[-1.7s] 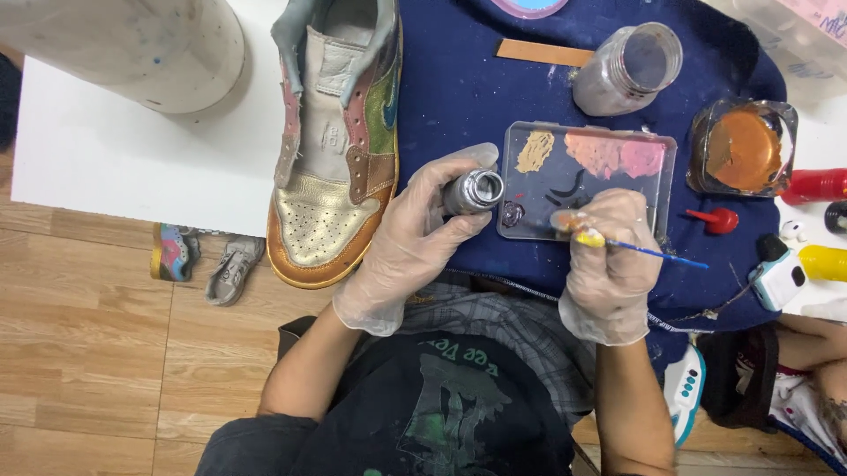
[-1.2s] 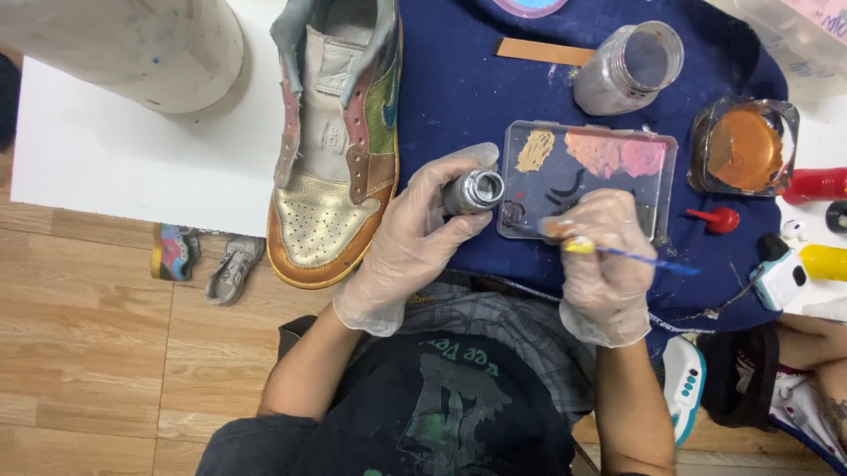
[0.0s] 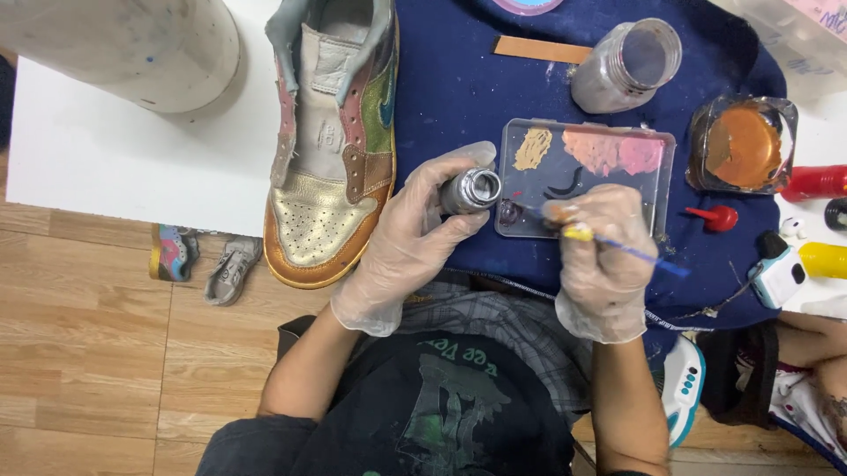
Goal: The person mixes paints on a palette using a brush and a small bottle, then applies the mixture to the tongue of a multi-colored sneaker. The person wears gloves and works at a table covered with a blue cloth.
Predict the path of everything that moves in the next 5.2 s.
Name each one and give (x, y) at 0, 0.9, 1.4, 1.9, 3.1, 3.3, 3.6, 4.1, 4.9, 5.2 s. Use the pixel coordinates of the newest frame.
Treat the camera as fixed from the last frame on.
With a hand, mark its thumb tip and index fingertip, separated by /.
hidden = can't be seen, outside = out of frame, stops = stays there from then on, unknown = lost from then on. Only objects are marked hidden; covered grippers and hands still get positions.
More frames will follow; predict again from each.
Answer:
thin blue paintbrush: (598, 238) (595, 249) (590, 256) (597, 245) (599, 257) (587, 262) (583, 262) (595, 253) (613, 252) (614, 252)
right hand: (567, 226)/(561, 225) (562, 227)/(555, 227) (560, 234)/(550, 231) (571, 237)/(560, 231) (560, 246)/(555, 240) (550, 244)/(543, 239) (547, 244)/(543, 238) (553, 241)/(554, 232) (566, 243)/(568, 237) (564, 244)/(569, 236)

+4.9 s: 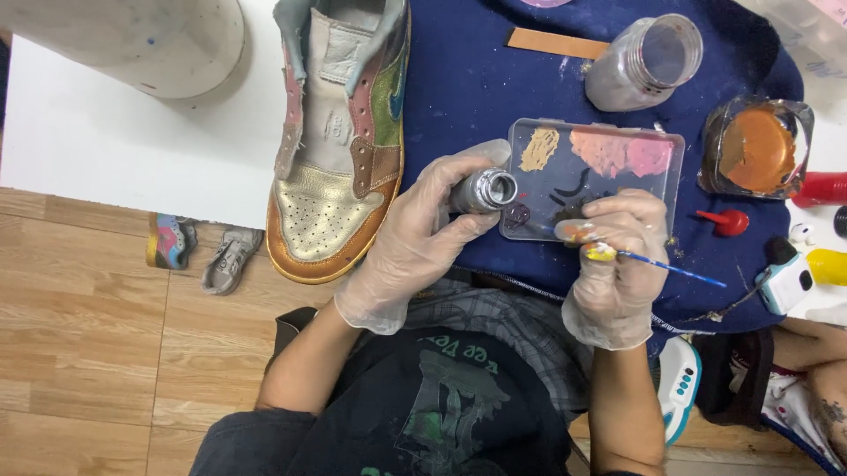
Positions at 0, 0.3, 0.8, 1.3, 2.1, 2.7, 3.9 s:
thin blue paintbrush: (625, 254) (626, 254) (609, 256) (603, 259) (610, 253) (605, 257) (621, 251)

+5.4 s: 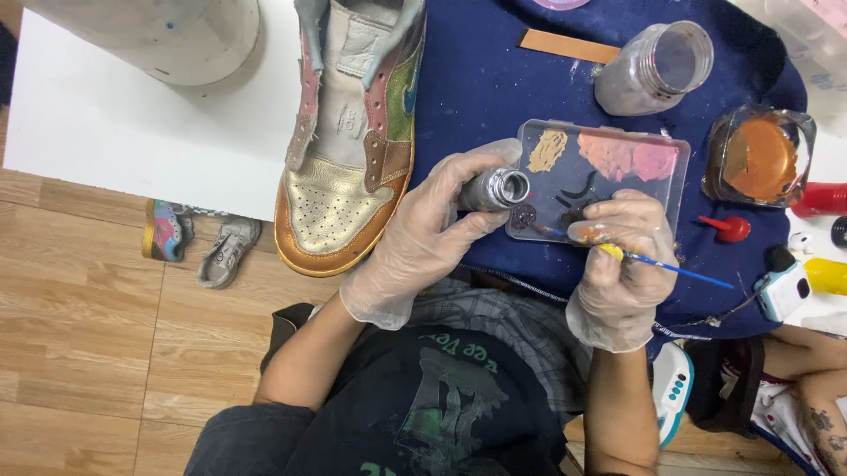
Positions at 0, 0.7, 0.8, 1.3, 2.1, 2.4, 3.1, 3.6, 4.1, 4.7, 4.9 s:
right hand: (599, 243)/(595, 238) (594, 238)/(591, 235) (589, 233)/(587, 231) (584, 232)/(580, 228) (603, 236)/(597, 233) (600, 240)/(593, 234) (597, 235)/(592, 231) (599, 235)/(591, 233) (589, 237)/(583, 235) (585, 237)/(581, 231) (586, 246)/(578, 239)

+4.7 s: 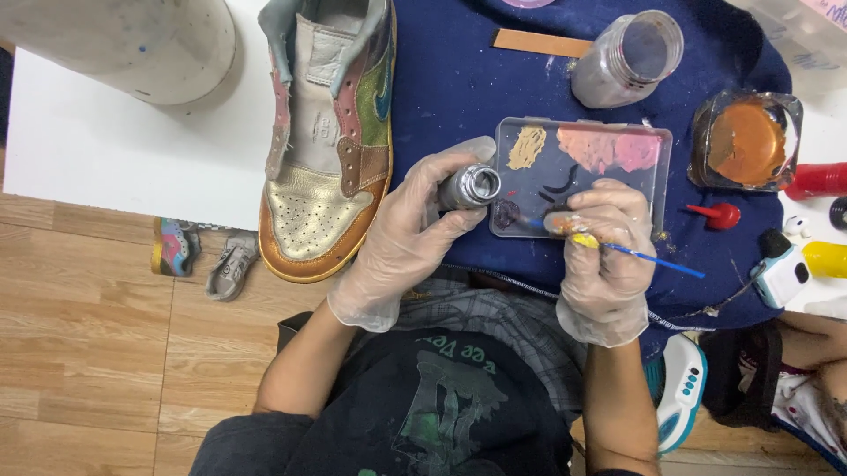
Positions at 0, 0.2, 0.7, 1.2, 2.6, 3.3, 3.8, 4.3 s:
small silver paint bottle: (470, 188) (469, 188) (471, 187) (471, 188) (515, 60) (513, 71) stops
thin blue paintbrush: (607, 246) (600, 251) (599, 246) (617, 241) (618, 245) (661, 234) (678, 260) (684, 281)
left hand: (494, 206)/(482, 148) (492, 205)/(482, 148) (494, 207)/(482, 147) (486, 208)/(475, 151) (524, 88)/(515, 39) (509, 169)/(485, 72) (340, 113)/(338, 90) (358, 64)/(363, 76)
right hand: (564, 230)/(561, 226) (565, 240)/(558, 233) (565, 235)/(560, 228) (579, 229)/(576, 224) (590, 241)/(573, 226) (651, 222)/(628, 221) (664, 243)/(658, 246) (708, 285)/(695, 283)

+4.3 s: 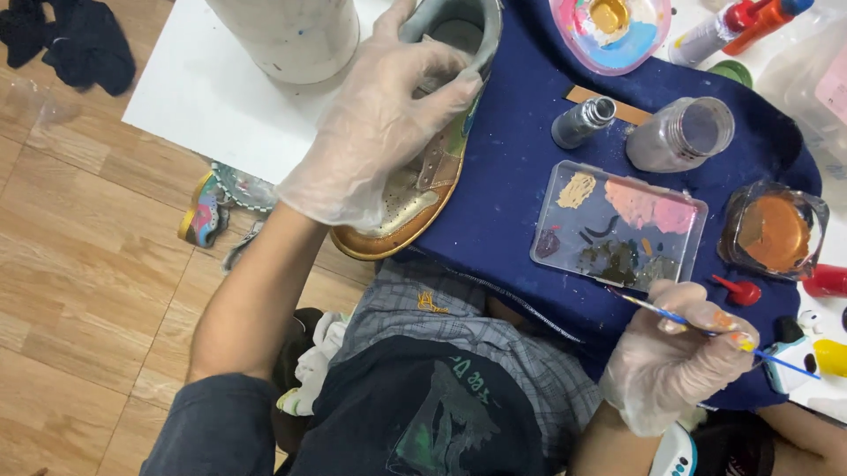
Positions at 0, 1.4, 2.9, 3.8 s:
thin blue paintbrush: (711, 333) (698, 352) (574, 202) (576, 232)
multi-colored sneaker with gold toe: (417, 130) (413, 128) (426, 156) (430, 155)
left hand: (475, 83)/(469, 95) (394, 77)/(424, 65) (422, 137)/(455, 126) (422, 140)/(452, 132)
right hand: (734, 340)/(722, 337) (701, 357)/(707, 359) (550, 196)/(573, 180) (552, 216)/(577, 211)

